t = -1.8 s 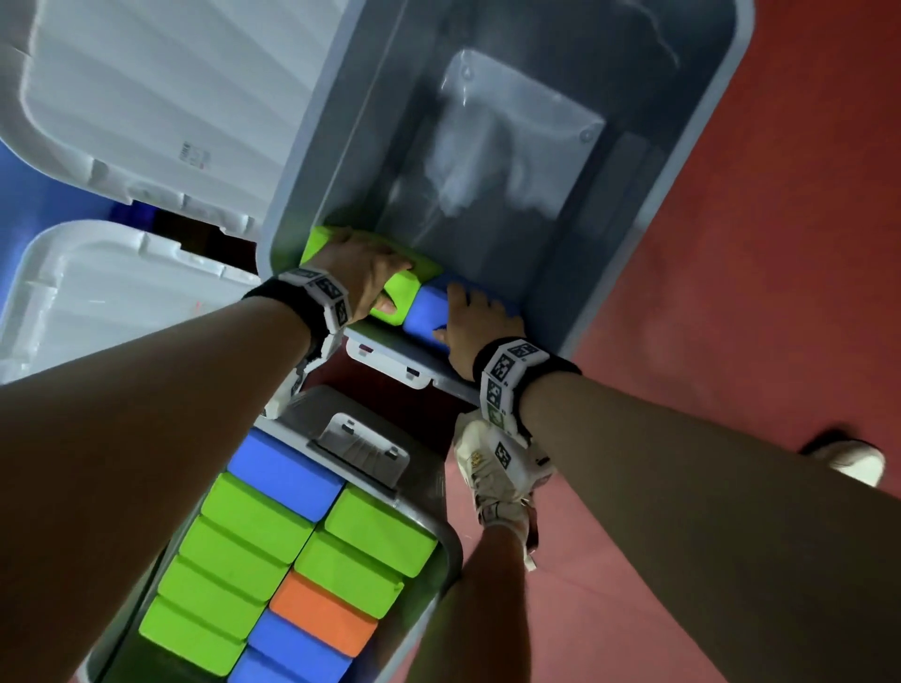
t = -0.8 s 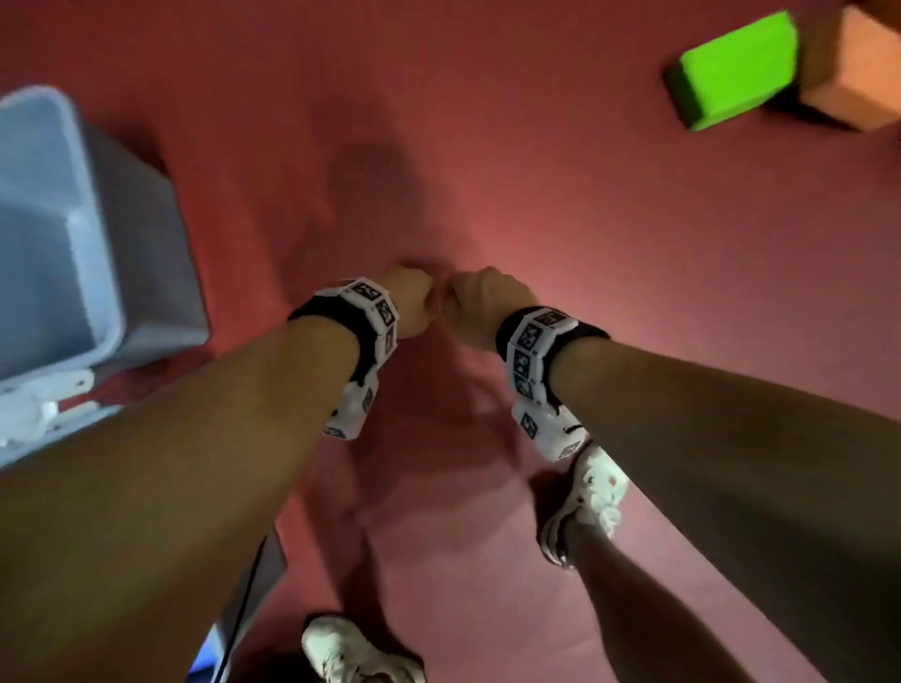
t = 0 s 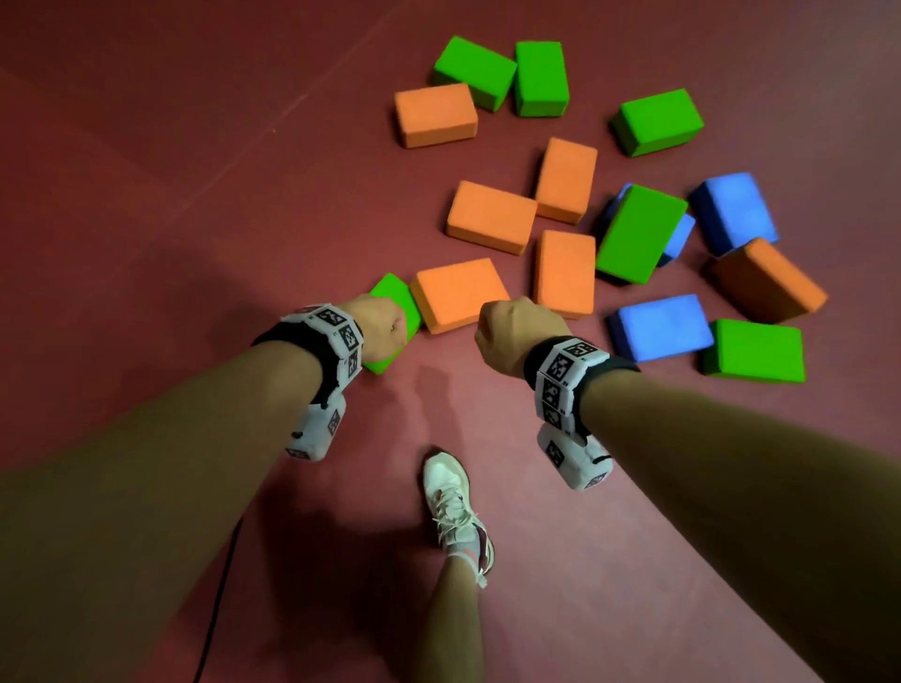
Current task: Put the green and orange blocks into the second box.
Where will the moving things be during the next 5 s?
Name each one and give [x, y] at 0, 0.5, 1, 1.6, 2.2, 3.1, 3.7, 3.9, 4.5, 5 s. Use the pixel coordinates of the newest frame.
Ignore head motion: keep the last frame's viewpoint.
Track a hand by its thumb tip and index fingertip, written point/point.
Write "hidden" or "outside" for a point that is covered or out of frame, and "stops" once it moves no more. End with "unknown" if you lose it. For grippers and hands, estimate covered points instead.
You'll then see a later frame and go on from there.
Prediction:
green foam block: [394, 313] [394, 313] [394, 313] [392, 320] [315, 320] outside outside outside outside outside
orange foam block: [459, 293] [459, 293] [459, 293] [460, 311] [400, 318] outside outside outside outside outside
left hand: [398, 325]/[393, 336] [382, 303]/[371, 279] [386, 314]/[380, 275] [403, 313]/[368, 294] [319, 334]/[281, 309] outside outside outside outside outside
right hand: [480, 326]/[492, 325] [442, 296]/[433, 277] [434, 325]/[410, 270] [446, 319]/[433, 286] [403, 317]/[373, 283] outside outside outside outside outside

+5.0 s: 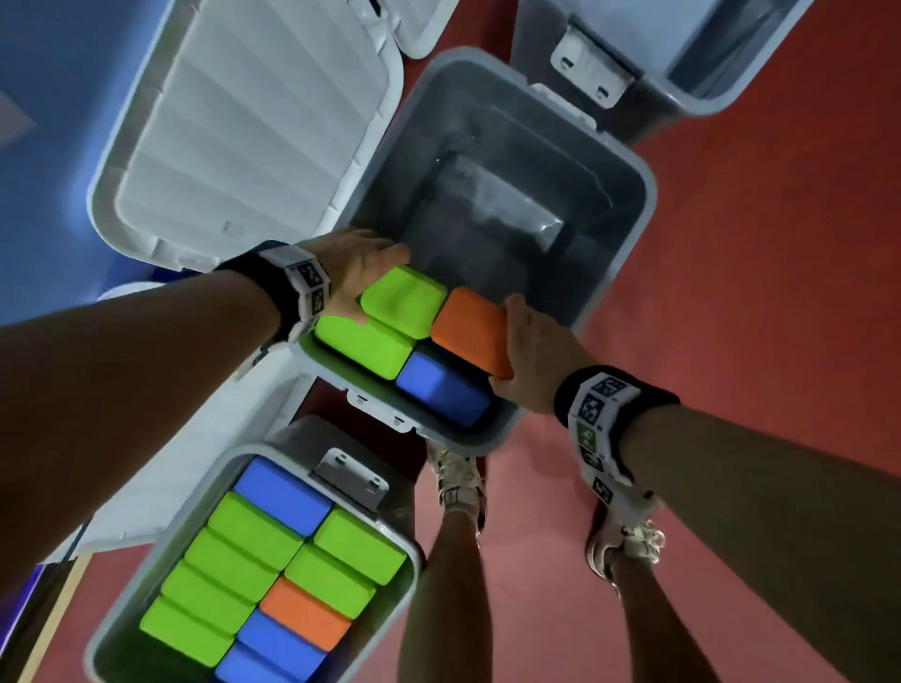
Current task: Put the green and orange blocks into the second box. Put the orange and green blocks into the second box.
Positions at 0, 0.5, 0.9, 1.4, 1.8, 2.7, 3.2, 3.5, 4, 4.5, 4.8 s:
green foam block: [401, 300] [407, 308] [417, 310] [438, 318] stops
orange foam block: [474, 331] [455, 333] [459, 335] [503, 357] stops
left hand: [361, 327]/[393, 264] [379, 327]/[410, 277] [403, 316]/[426, 279] [509, 271]/[504, 268] [887, 371]/[851, 362] outside outside outside outside outside outside
right hand: [490, 385]/[508, 311] [465, 373]/[481, 321] [464, 356]/[481, 320] [577, 317]/[579, 305] outside outside outside outside outside outside outside

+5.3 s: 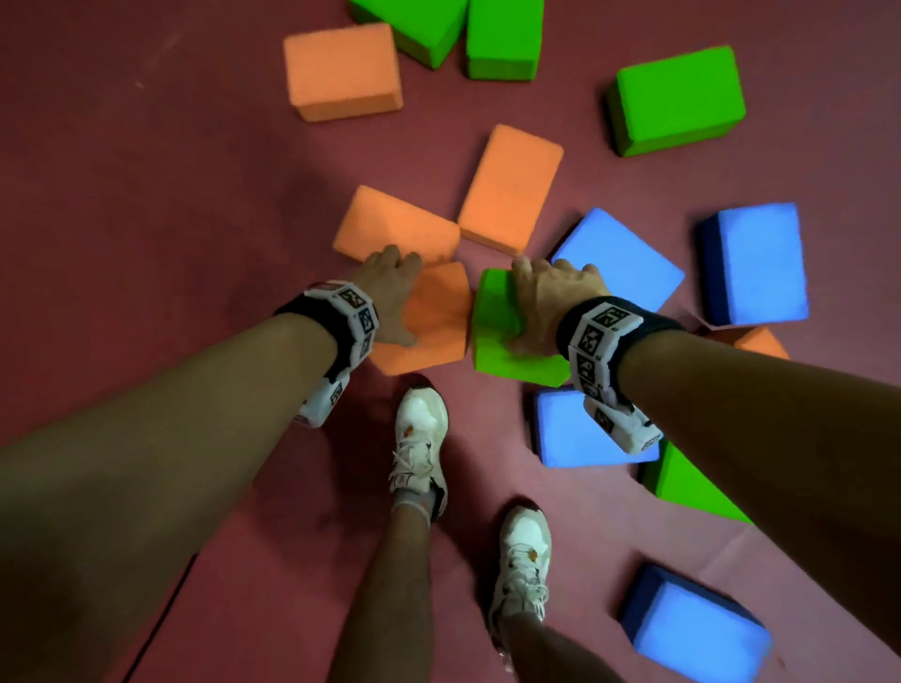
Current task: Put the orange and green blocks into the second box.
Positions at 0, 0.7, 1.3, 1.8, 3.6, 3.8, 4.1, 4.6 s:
orange foam block: [422, 318] outside outside outside hidden outside outside outside
green foam block: [515, 328] outside outside outside outside outside outside outside
left hand: [414, 349]/[411, 274] outside outside outside unknown
right hand: [507, 343]/[527, 276] outside/[123, 673] outside outside outside outside outside outside

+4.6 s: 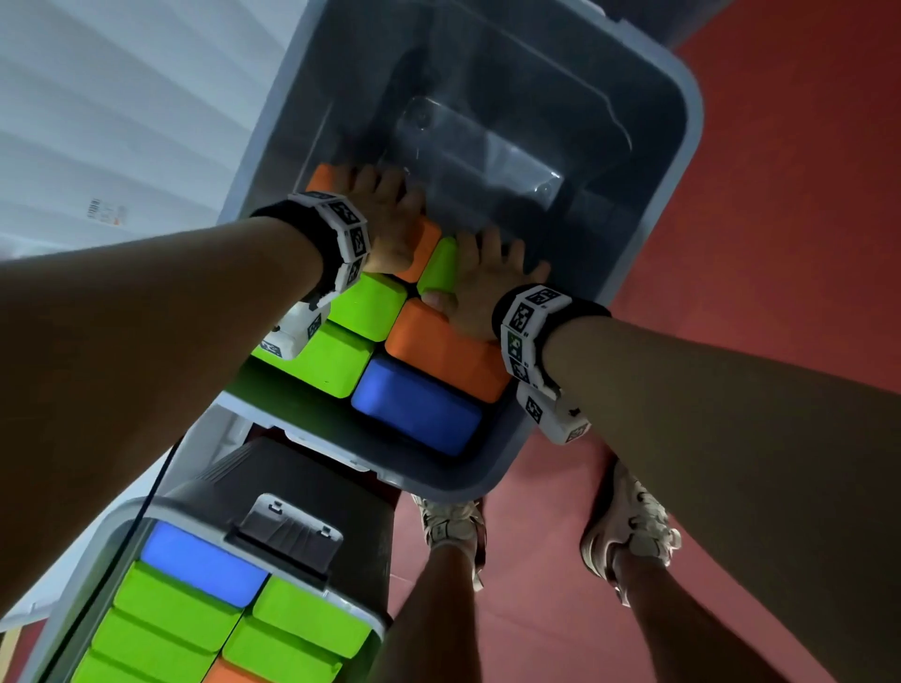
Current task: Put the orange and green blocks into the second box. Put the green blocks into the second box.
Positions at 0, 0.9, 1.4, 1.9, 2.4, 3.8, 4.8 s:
green foam block: [450, 272] [575, 340] stops
left hand: [397, 246]/[406, 200] outside/[878, 273] outside outside outside outside outside
right hand: [427, 288]/[465, 233] outside outside outside outside outside outside

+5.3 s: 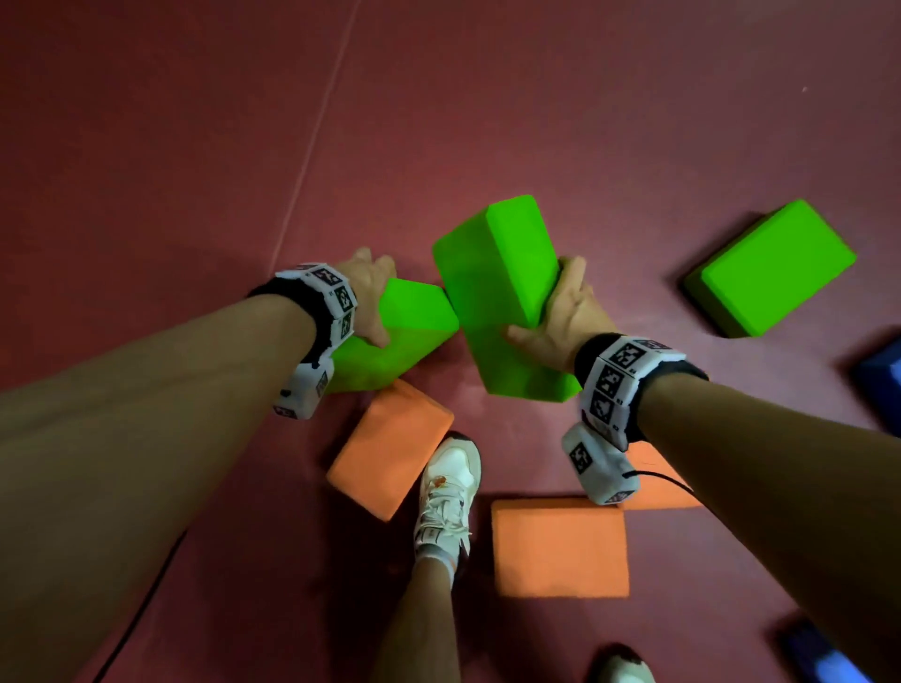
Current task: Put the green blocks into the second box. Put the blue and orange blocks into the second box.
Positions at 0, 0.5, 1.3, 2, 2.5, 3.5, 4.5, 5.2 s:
green foam block: [394, 334] outside outside hidden hidden outside outside outside
green foam block: [507, 299] [398, 536] outside outside hidden outside outside outside
left hand: [386, 353]/[384, 288] outside/[113, 606] outside unknown
right hand: [507, 327]/[556, 279] [435, 631]/[462, 486] outside unknown

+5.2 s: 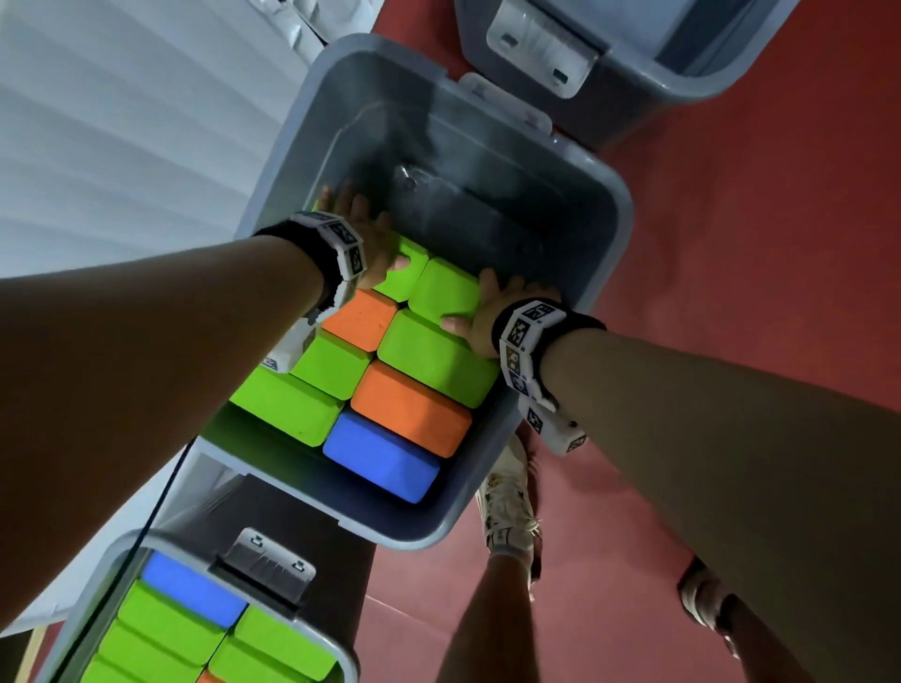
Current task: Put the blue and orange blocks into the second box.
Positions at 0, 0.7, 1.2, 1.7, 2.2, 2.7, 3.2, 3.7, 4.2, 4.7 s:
green foam block: [394, 265] [514, 315] hidden hidden hidden hidden hidden hidden hidden hidden
green foam block: [448, 293] [590, 337] hidden hidden hidden hidden hidden hidden hidden hidden
left hand: [404, 260]/[383, 217] [766, 250]/[705, 242] outside outside outside outside outside outside outside outside
right hand: [445, 317]/[492, 271] [806, 296]/[787, 318] outside outside outside outside outside outside outside outside

